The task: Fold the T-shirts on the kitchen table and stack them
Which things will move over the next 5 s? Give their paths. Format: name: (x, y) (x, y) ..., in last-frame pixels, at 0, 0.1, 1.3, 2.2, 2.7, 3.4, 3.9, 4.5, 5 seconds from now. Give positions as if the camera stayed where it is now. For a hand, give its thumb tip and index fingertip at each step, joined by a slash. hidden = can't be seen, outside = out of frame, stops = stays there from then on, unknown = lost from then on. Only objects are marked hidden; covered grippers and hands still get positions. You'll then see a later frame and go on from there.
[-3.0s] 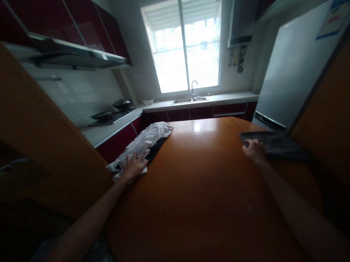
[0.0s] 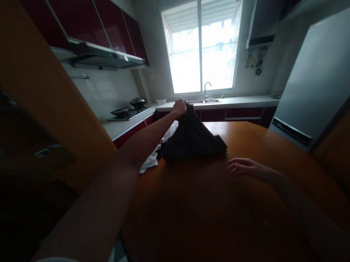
dark gray printed T-shirt: hidden (186, 103) (159, 141) (159, 141) (159, 141) (158, 141) (158, 141) (184, 154) (188, 148)
right hand: (235, 167)/(227, 167) (235, 168)/(228, 168) (215, 162)/(216, 154) (213, 162)/(215, 155) (213, 162)/(215, 154) (214, 163)/(215, 156) (214, 162)/(215, 155) (219, 155)/(219, 150) (224, 161)/(219, 158)

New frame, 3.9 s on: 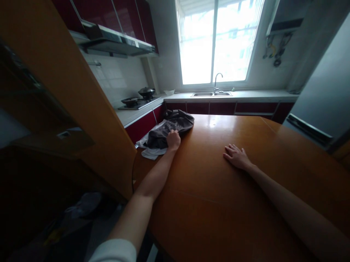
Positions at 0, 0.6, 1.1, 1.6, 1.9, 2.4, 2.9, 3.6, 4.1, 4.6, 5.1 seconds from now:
dark gray printed T-shirt: (170, 129) (195, 144) (199, 138) (228, 142) (232, 141) (238, 138) (255, 140) (250, 148) (251, 148) (250, 152) (240, 167)
left hand: (178, 133)/(180, 132) (201, 138)/(202, 138) (197, 142)/(198, 140) (205, 145)/(207, 143) (208, 148)/(209, 148) (207, 146)/(210, 145) (204, 144)/(204, 143) (221, 167)/(219, 175) (213, 155)/(223, 153) (221, 172)/(219, 174) (220, 151)/(223, 147)
right hand: (224, 154)/(225, 147) (231, 146)/(230, 142) (234, 152)/(229, 150) (263, 142)/(262, 139) (218, 157)/(219, 152) (266, 150)/(264, 151) (239, 150)/(244, 146) (279, 146)/(278, 146) (259, 146)/(263, 143) (255, 150)/(260, 143) (248, 153)/(243, 145)

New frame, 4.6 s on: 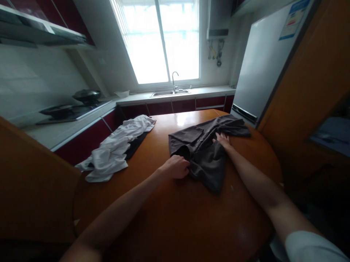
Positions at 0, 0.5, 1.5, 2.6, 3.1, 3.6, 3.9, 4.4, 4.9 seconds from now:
dark gray printed T-shirt: (207, 144) (202, 160) (197, 154) (185, 150) (193, 145) (194, 147) (187, 149) (191, 147) (194, 147)
left hand: (187, 170)/(185, 173) (183, 150)/(185, 145) (174, 151)/(176, 145) (168, 148)/(168, 141) (185, 158)/(187, 151) (166, 148)/(169, 146) (121, 138)/(116, 135) (176, 147)/(178, 146) (180, 155)/(185, 154)
right hand: (213, 140)/(216, 133) (208, 145)/(204, 138) (214, 134)/(213, 132) (191, 152)/(194, 145) (212, 143)/(210, 136) (209, 144)/(211, 141) (210, 145)/(211, 140) (229, 138)/(227, 135) (266, 130)/(264, 125)

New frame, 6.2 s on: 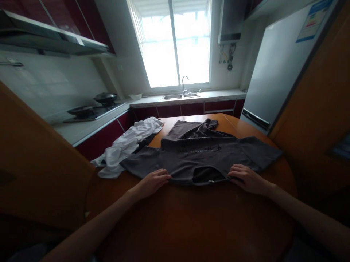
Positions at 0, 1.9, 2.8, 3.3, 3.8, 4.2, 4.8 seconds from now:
left hand: (169, 180)/(173, 180) (170, 127)/(171, 126) (168, 127)/(169, 124) (178, 128)/(175, 126) (188, 128)/(187, 125) (192, 152)/(195, 143) (199, 192)/(201, 170)
right hand: (231, 180)/(228, 180) (221, 122)/(223, 120) (219, 122)/(219, 119) (211, 125)/(216, 123) (203, 127)/(204, 123) (201, 140)/(200, 135) (201, 160)/(200, 151)

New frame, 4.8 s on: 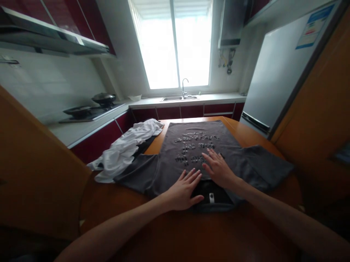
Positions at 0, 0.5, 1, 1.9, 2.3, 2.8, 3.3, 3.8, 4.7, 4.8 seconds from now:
left hand: (203, 199)/(204, 176) (201, 199)/(201, 176) (194, 182)/(196, 171) unknown
right hand: (204, 165)/(202, 155) (202, 170)/(202, 161) (205, 167)/(205, 158) (207, 168)/(209, 160) stops

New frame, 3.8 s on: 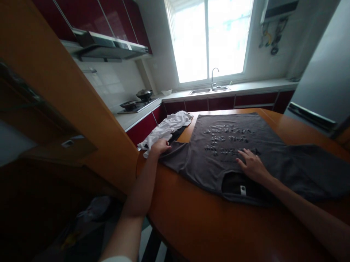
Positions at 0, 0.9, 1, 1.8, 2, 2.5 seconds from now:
left hand: (171, 148)/(169, 147) (167, 154)/(165, 151) (167, 154)/(165, 151) (202, 145)/(200, 147) (202, 150)/(204, 150) (201, 152)/(203, 145)
right hand: (238, 158)/(238, 152) (239, 158)/(239, 151) (238, 158)/(239, 151) (238, 157)/(237, 151) (238, 157)/(237, 151) (231, 161)/(227, 158)

